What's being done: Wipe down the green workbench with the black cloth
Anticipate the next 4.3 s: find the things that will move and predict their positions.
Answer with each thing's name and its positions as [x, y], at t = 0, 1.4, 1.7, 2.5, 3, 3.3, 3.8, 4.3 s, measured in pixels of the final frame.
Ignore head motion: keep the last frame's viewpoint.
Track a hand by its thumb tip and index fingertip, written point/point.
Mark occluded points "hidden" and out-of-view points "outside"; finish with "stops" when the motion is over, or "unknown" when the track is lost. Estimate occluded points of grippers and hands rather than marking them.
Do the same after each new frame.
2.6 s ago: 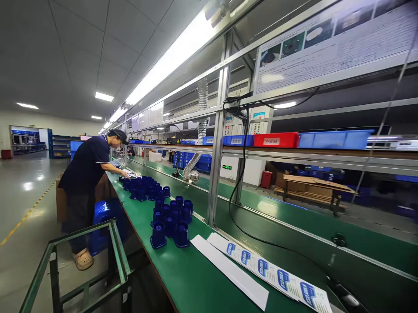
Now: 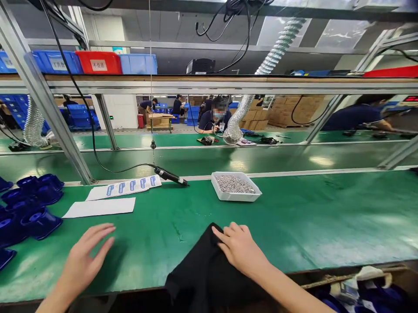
black cloth: [206, 276] [167, 246] [181, 249] [197, 249] [181, 246] [134, 252] [211, 221] [142, 253]
left hand: [112, 242]/[115, 231] [122, 207]/[121, 200] [120, 208]/[119, 202] [119, 208]/[118, 202] [118, 209]/[117, 203] [118, 208]/[117, 204] [121, 206]/[120, 202] [128, 192]/[129, 183]
right hand: [215, 244]/[208, 231] [154, 212]/[152, 210] [190, 217]/[182, 211] [199, 219]/[187, 217] [185, 255]/[173, 217] [135, 258]/[131, 247] [200, 196]/[201, 197] [134, 234]/[136, 226]

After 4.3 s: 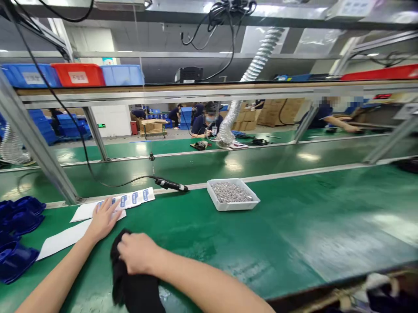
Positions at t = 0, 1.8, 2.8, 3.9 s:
black cloth: [134, 287] outside [147, 304] [135, 280]
left hand: [118, 211]/[119, 201] [115, 209]/[115, 205] [81, 210]/[85, 202] [108, 214]/[109, 200]
right hand: [124, 265]/[127, 252] outside [157, 288]/[136, 300] [117, 257]/[116, 252]

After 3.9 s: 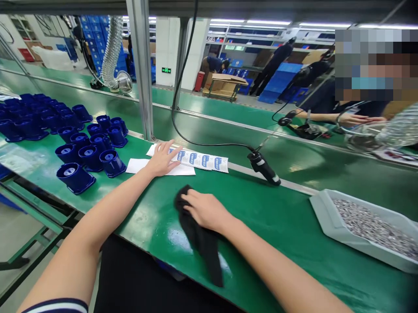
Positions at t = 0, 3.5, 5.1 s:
black cloth: [199, 235] outside [282, 216]
white tray of screws: [369, 228] [377, 222] outside
left hand: [179, 162]/[182, 148] [374, 237]/[336, 189] unknown
right hand: [184, 205]/[182, 200] outside [287, 203]/[286, 202]

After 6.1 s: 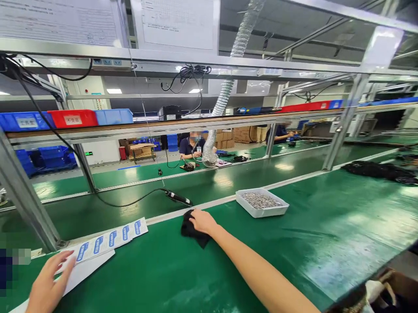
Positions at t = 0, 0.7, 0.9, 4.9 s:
black cloth: [193, 230] [91, 305] [133, 261] [231, 228]
white label sheets with blue stickers: [95, 252] [72, 254] [68, 261] hidden
left hand: [80, 260]/[78, 250] [86, 249]/[79, 241] [83, 251]/[74, 244] unknown
right hand: [190, 219]/[193, 217] [87, 301]/[96, 287] [137, 244]/[140, 242] [232, 212]/[235, 212]

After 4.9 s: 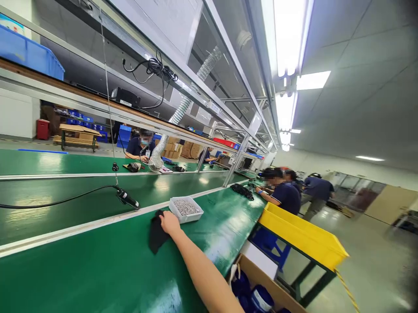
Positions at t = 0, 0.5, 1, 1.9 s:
black cloth: [157, 233] [181, 211] [141, 227] hidden
right hand: [161, 216]/[164, 216] [183, 205]/[186, 206] [141, 220]/[141, 219] unknown

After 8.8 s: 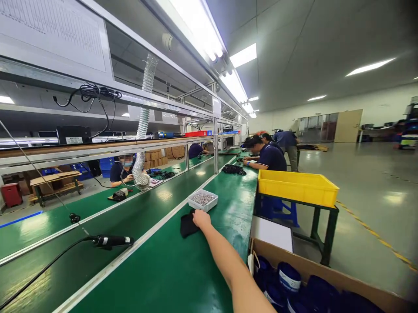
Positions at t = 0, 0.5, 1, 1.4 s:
black cloth: [189, 225] [211, 244] outside hidden
right hand: [193, 216]/[197, 216] [216, 238]/[223, 240] outside unknown

